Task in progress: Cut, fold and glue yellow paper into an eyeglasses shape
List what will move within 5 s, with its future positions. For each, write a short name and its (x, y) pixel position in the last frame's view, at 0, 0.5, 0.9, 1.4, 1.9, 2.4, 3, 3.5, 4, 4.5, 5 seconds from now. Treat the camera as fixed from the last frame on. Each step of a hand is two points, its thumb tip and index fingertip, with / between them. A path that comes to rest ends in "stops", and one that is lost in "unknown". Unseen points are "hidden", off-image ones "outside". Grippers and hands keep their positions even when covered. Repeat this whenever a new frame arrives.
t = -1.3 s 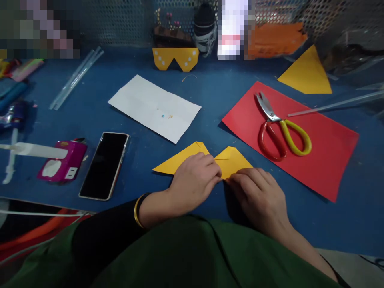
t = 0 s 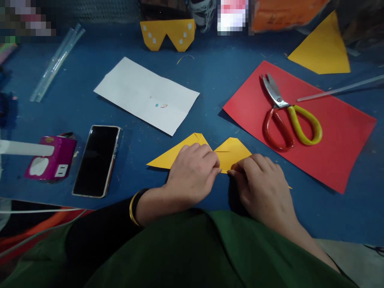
left hand: (219, 166)/(214, 169) (227, 189)/(226, 177) (227, 189)/(223, 179) (225, 189)/(231, 173) (230, 192)/(233, 173) (229, 190)/(233, 172) (232, 194)/(238, 172) (232, 195)/(238, 172) (231, 193)/(238, 171) (239, 201)/(245, 171) (249, 204)/(247, 177)
right hand: (235, 168)/(238, 175) (236, 168)/(238, 175) (241, 171)/(242, 175) (243, 169)/(244, 177) (246, 172)/(246, 175) (248, 170)/(253, 178) (250, 167)/(252, 175) (255, 170)/(257, 178) stops

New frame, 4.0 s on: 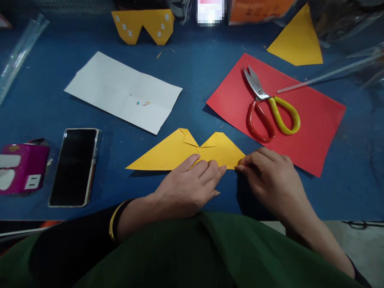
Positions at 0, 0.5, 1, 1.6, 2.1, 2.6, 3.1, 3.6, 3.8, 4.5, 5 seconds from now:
left hand: (219, 188)/(225, 166) (227, 195)/(231, 165) (237, 197)/(234, 171) (235, 197)/(231, 176) (235, 198)/(229, 175) (234, 196)/(230, 174) (234, 195)/(239, 169) (234, 195)/(239, 168) (234, 195)/(239, 168) (233, 196)/(241, 169) (235, 195)/(243, 169)
right hand: (241, 164)/(244, 170) (241, 164)/(242, 169) (241, 164)/(244, 170) (243, 166)/(249, 172) (244, 167)/(245, 172) (244, 166)/(246, 169) (253, 167)/(251, 168) (247, 167)/(250, 174) (247, 167)/(254, 175) (251, 168)/(253, 174) (256, 168)/(257, 174)

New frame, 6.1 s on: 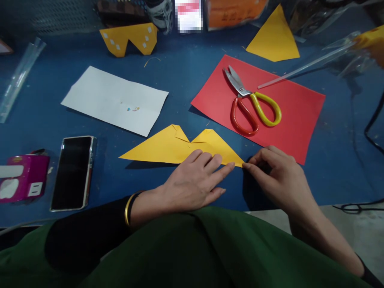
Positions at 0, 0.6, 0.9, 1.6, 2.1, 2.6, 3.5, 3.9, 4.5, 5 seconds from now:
folded yellow paper with two peaks and pointed ends: (191, 149) (191, 148) (191, 148) (191, 149) (191, 149) (192, 151) (194, 159) stops
left hand: (225, 188)/(234, 164) (224, 188)/(234, 163) (225, 189)/(233, 164) (224, 191)/(230, 164) (224, 191)/(229, 163) (203, 183)/(203, 161) (190, 170)/(188, 171) (186, 170)/(184, 172) (182, 164)/(178, 169) (183, 163)/(179, 169)
right hand: (245, 163)/(252, 169) (252, 165)/(252, 165) (256, 176)/(256, 164) (244, 185)/(239, 169) (231, 188)/(236, 163) (223, 188)/(226, 165) (197, 166)/(199, 167) (196, 166)/(200, 170) (197, 166)/(201, 169) (189, 186)/(188, 171)

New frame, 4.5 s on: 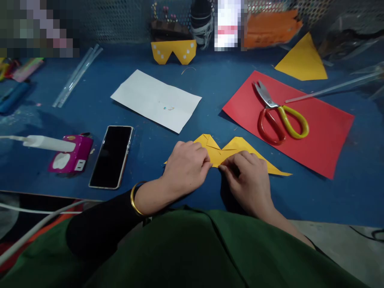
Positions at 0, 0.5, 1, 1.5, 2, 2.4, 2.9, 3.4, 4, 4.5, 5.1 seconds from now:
left hand: (208, 161)/(204, 164) (209, 160)/(204, 165) (200, 162)/(197, 166) (199, 160)/(195, 166) (195, 162)/(193, 167) (190, 160)/(188, 166) (192, 161)/(189, 165) (185, 160)/(182, 165) (183, 159)/(179, 164) (177, 159)/(175, 164) (171, 159)/(169, 164)
right hand: (223, 164)/(226, 168) (214, 182)/(214, 167) (211, 186)/(209, 166) (210, 188)/(207, 167) (202, 189)/(201, 167) (202, 189)/(201, 166) (194, 186)/(195, 166) (194, 186)/(192, 166) (192, 182)/(189, 165) (190, 181)/(184, 165) (192, 181)/(184, 166)

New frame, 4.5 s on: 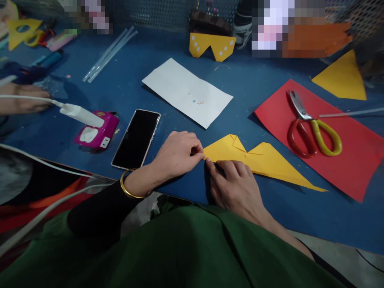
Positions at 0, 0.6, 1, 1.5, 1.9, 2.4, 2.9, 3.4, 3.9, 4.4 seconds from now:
folded yellow paper with two peaks and pointed ends: (247, 159) (247, 160) (246, 161) (246, 160) (247, 160) (249, 160) (251, 160) (257, 152) stops
left hand: (201, 152)/(198, 157) (195, 151)/(192, 156) (195, 152)/(191, 155) (191, 157)/(195, 154) (185, 167)/(191, 153) (188, 171)/(198, 156) (207, 180)/(211, 160) (229, 175)/(226, 149) (226, 173)/(227, 153) (232, 171)/(228, 150)
right hand: (213, 176)/(207, 160) (213, 177)/(208, 161) (207, 176)/(200, 160) (203, 173)/(197, 159) (194, 172)/(188, 154) (206, 177)/(198, 158) (216, 181)/(210, 160) (229, 179)/(230, 154) (226, 176)/(227, 156) (248, 183)/(256, 158)

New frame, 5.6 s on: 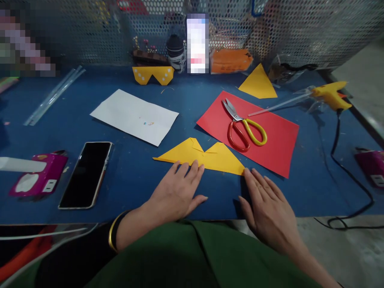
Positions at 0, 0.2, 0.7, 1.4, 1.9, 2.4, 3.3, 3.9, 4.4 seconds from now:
folded yellow paper with two peaks and pointed ends: (205, 159) (204, 160) (203, 160) (203, 162) (205, 161) (203, 162) (202, 162) (184, 158) (220, 158)
left hand: (206, 195)/(203, 167) (206, 195)/(203, 167) (197, 189)/(192, 166) (173, 178)/(174, 161) (205, 194)/(206, 168) (195, 171)/(197, 170) (196, 170)/(193, 171) (229, 120)/(234, 118) (217, 153)/(217, 157)
right hand: (240, 196)/(246, 170) (247, 196)/(258, 169) (207, 196)/(206, 172) (205, 196)/(205, 171) (234, 198)/(241, 170) (230, 180)/(222, 174) (218, 172)/(216, 172) (211, 173)/(211, 177) (212, 173)/(209, 173)

